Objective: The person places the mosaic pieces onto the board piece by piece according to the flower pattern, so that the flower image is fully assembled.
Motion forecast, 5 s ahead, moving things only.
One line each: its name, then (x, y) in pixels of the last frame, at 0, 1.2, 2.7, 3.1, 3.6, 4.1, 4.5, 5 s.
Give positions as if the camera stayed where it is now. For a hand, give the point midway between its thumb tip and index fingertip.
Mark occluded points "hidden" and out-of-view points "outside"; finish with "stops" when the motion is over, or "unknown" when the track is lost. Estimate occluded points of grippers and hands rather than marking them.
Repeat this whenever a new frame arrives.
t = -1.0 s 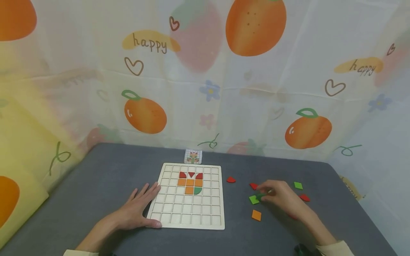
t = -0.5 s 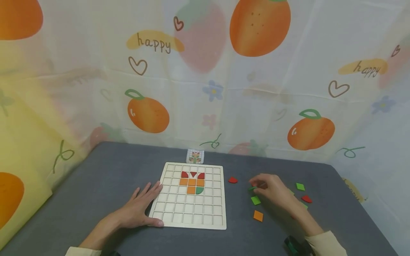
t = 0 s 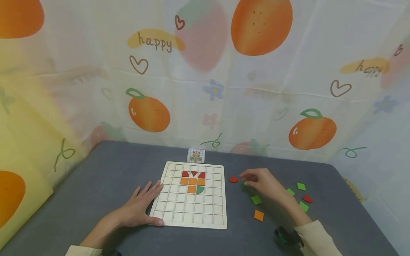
dark green quarter-circle tile: (245, 183) (211, 179) (183, 179) (186, 186) stops
right hand: (238, 181) (205, 175) (177, 173) (178, 179) (175, 182) (175, 183) (176, 183) (179, 183)

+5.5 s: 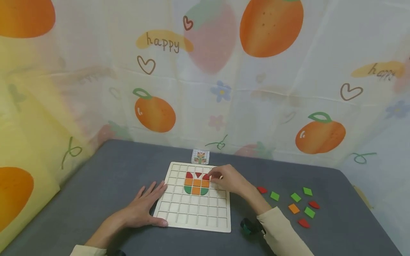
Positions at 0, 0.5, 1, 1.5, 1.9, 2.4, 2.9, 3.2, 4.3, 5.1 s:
light green square tile: (275, 196) (275, 196) (275, 196) (275, 196) (275, 195) (272, 195) (254, 190) (243, 188) (206, 193) (195, 199)
right hand: (205, 179) (232, 178) (253, 183) (267, 192) (267, 194) (265, 189) (248, 184) (236, 183) (199, 188) (188, 194)

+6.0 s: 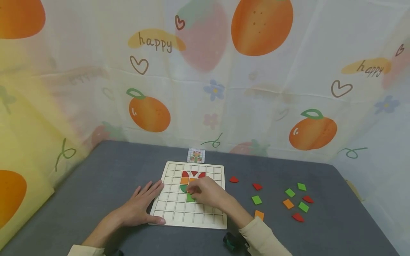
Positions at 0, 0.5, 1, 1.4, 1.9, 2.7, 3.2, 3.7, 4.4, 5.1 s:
red quarter-circle tile: (258, 186) (258, 186) (257, 186) (256, 186) (257, 186) (244, 185) (231, 184) (216, 188) (200, 198) (199, 198)
right hand: (186, 193) (205, 186) (235, 180) (250, 182) (250, 184) (238, 180) (225, 179) (210, 184) (194, 194) (194, 196)

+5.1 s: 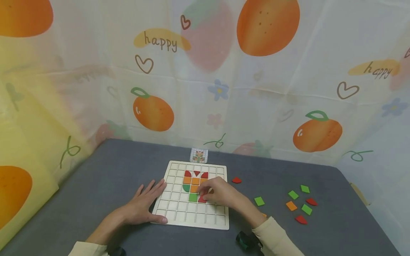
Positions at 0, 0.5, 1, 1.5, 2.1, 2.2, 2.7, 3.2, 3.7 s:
right hand: (196, 196) (197, 195) (202, 192) (222, 181) (233, 178) (232, 178) (232, 178) (232, 178) (228, 176)

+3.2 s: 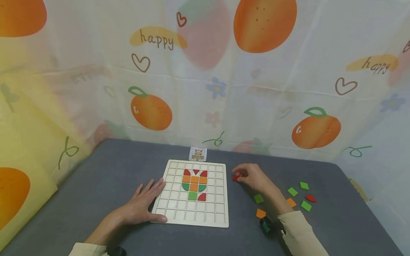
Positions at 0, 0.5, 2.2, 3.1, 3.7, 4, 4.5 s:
red quarter-circle tile: (236, 178) (233, 175) (201, 184) (183, 195) stops
right hand: (231, 176) (227, 175) (193, 182) (175, 189) stops

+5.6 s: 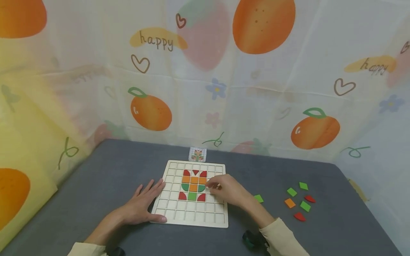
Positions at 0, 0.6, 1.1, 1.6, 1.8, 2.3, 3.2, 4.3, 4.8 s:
light green square tile: (259, 198) (259, 198) (257, 199) (259, 199) (255, 198) (239, 196) (213, 196) stops
right hand: (204, 188) (240, 189) (251, 196) (252, 195) (249, 193) (233, 191) (207, 192) (204, 194) (207, 191)

